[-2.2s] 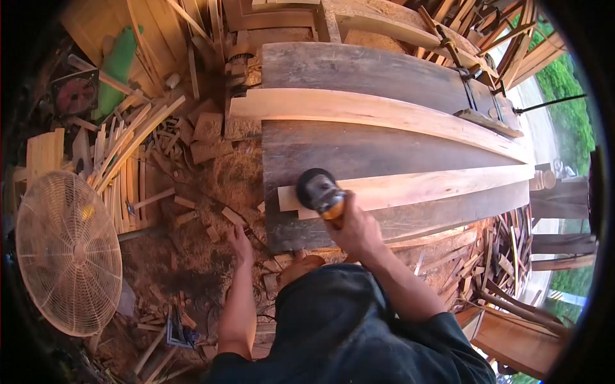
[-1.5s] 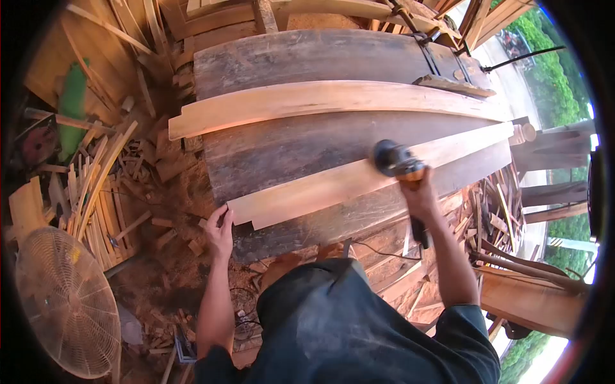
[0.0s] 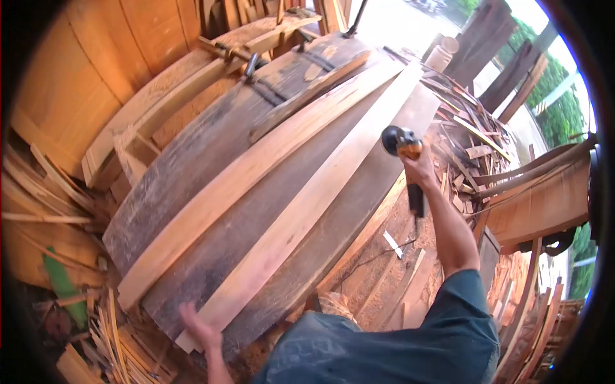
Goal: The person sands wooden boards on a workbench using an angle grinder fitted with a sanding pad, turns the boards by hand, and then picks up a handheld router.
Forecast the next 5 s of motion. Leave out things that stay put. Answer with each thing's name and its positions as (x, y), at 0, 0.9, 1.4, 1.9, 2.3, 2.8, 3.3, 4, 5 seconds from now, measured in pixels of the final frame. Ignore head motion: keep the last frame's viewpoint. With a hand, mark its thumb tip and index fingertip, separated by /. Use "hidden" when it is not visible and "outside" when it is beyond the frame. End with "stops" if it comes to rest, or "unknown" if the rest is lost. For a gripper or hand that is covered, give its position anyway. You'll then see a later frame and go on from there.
orange angle grinder with sanding pad: (407, 148) (425, 259) (442, 234) (427, 222) (386, 222) (304, 282) (227, 335) (196, 358) (211, 350)
long pale notched wooden board: (315, 197) (270, 201) stops
long notched wooden board with reddish streak: (255, 163) (267, 148) (306, 204) (320, 231) (297, 230) (289, 238) (316, 215) (329, 213) (325, 223)
left hand: (220, 313)/(191, 304) (255, 185)/(239, 154) (271, 280)/(247, 243) (312, 278)/(289, 247) (273, 274)/(257, 267) (216, 333)/(201, 329) (209, 346)/(186, 339) (207, 340)/(192, 337) (207, 339)/(191, 338)
right hand: (400, 155)/(415, 146) (420, 266)/(428, 263) (437, 241)/(448, 237) (421, 234)/(435, 222) (383, 240)/(398, 218) (304, 299)/(313, 270) (235, 349)/(234, 327) (203, 373)/(198, 352) (218, 365)/(217, 344)

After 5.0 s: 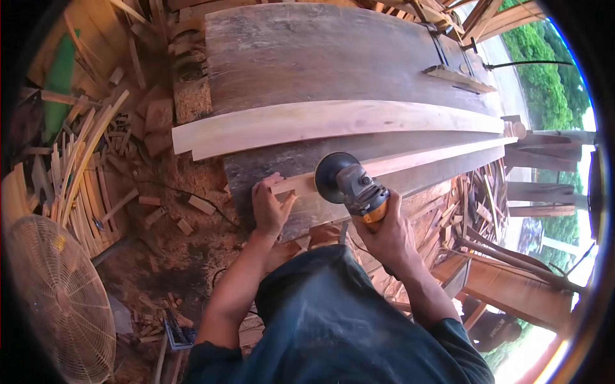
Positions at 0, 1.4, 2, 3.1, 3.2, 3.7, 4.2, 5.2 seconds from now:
orange angle grinder with sanding pad: (363, 197) (393, 192) (471, 167) (493, 160) (502, 163) (465, 164) (445, 166) (433, 172)
long notched wooden board with reddish streak: (394, 163) (412, 160) (418, 157) (421, 152) (419, 151) (410, 156) (414, 153) (406, 161)
left hand: (294, 192)/(281, 179) (308, 191)/(303, 180) (312, 190)/(309, 177) (310, 195)/(307, 178) (304, 195)/(303, 178) (347, 179)/(340, 164) (339, 180)/(332, 169) (353, 184)/(347, 168)
right hand: (356, 221)/(384, 191) (394, 217)/(411, 190) (468, 177)/(479, 171) (491, 166)/(499, 162) (498, 166)/(505, 167) (465, 183)/(472, 163) (448, 188)/(455, 164) (441, 193)/(442, 165)

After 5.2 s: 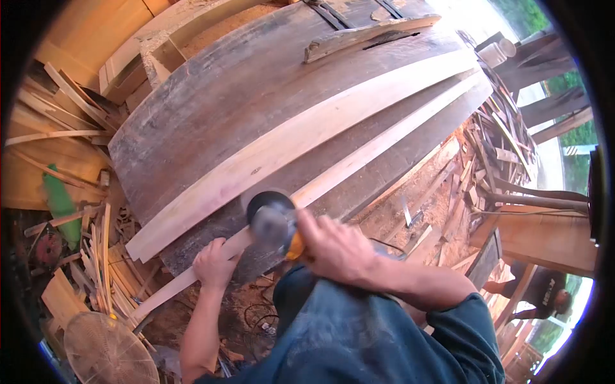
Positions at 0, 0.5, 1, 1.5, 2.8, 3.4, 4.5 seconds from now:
orange angle grinder with sanding pad: (282, 233) (443, 125) (317, 226) (473, 123) (484, 111) (497, 111) (493, 113)
long notched wooden board with reddish streak: (307, 194) (321, 184) (350, 159) (342, 165) (385, 149) (382, 150) (387, 145)
left hand: (238, 254)/(223, 244) (240, 249)/(226, 244) (239, 252)/(226, 247) (239, 252)/(227, 246) (324, 200)/(313, 188) (322, 202)/(312, 189) (318, 203)/(308, 191)
right hand: (308, 252)/(304, 212) (442, 139)/(455, 122) (339, 248)/(338, 215) (469, 137)/(483, 130) (483, 123)/(491, 113) (493, 120)/(504, 110) (492, 122)/(501, 114)

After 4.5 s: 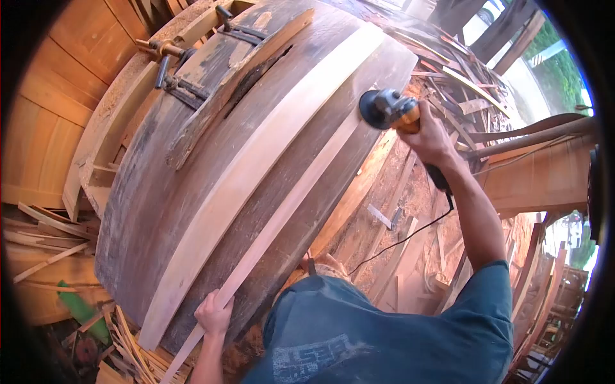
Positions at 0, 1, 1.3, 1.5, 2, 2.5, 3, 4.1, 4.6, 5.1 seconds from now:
orange angle grinder with sanding pad: (401, 113) (299, 253) (217, 335) (196, 347) (161, 379) outside (179, 360) (353, 208) (259, 266) (387, 94)
long notched wooden board with reddish streak: (286, 209) (213, 304) (202, 325) (191, 330) (180, 331) (177, 348) (200, 303) (239, 234) (260, 208) (261, 202)
left hand: (231, 298)/(219, 292) outside outside/(163, 380) (157, 380)/(163, 372) (154, 360)/(160, 352) (152, 365)/(158, 359) (154, 358)/(159, 354) (212, 297)/(184, 277) (221, 303)/(199, 290) (217, 310)/(195, 296)
right hand: (401, 129)/(415, 108) (302, 273)/(309, 245) (229, 350)/(219, 328) (211, 361)/(198, 342) outside/(153, 374) outside/(150, 379) (193, 370)/(174, 356) (348, 228)/(364, 201) (281, 282)/(274, 253) (386, 108)/(401, 91)

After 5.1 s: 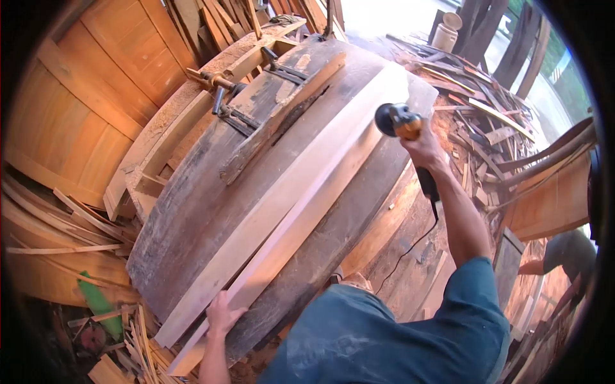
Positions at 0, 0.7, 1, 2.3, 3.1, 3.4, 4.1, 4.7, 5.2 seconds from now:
orange angle grinder with sanding pad: (405, 125) (327, 258) (386, 185) (348, 234) (306, 275) (359, 211) (289, 293) (310, 289) (290, 317)
long notched wooden board with reddish streak: (300, 219) (303, 231) (310, 230) (311, 265) (295, 281) (312, 266) (281, 293) stops
left hand: (246, 311)/(228, 295) (275, 284)/(257, 275) (274, 283)/(257, 276) (291, 308)/(274, 286) (263, 306)/(250, 297) (263, 305)/(251, 298) (256, 317)/(260, 313) (306, 302)/(320, 298) (291, 328)/(301, 323)
right hand: (404, 136)/(416, 121) (345, 272)/(342, 239) (393, 205)/(399, 177) (353, 253)/(362, 224) (314, 294)/(322, 267) (360, 227)/(373, 204) (298, 310)/(306, 282) (322, 312)/(332, 281) (300, 339)/(301, 308)

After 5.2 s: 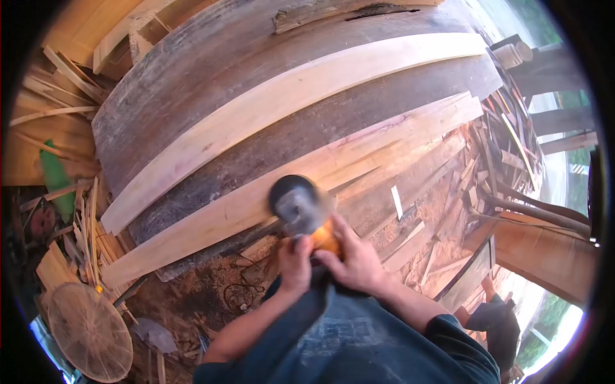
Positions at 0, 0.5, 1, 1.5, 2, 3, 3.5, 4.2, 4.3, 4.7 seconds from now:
orange angle grinder with sanding pad: (307, 219) (350, 182) (265, 196) (415, 137) (373, 176) (476, 121) (447, 132) (385, 151) (366, 154) (386, 138)
long notched wooden board with reddish streak: (283, 184) (283, 184) (283, 184) (310, 179) (327, 163) (369, 145) (380, 137) (325, 151) (326, 151) (367, 130)
left hand: (303, 235)/(312, 233) (354, 193)/(360, 200) (265, 210)/(282, 205) (293, 178)/(276, 161) (299, 176)/(280, 164) (299, 178)/(278, 168) (301, 179)/(281, 167) (274, 206)/(249, 167) (295, 203)/(270, 178) (381, 150)/(383, 160)
right hand: (320, 255)/(334, 209) (361, 213)/(374, 183) (278, 229)/(288, 184) (409, 155)/(432, 137) (379, 211)/(393, 172) (475, 135)/(487, 129) (450, 157)/(458, 137) (389, 182)/(402, 149) (371, 191)/(385, 154) (400, 167)/(404, 130)

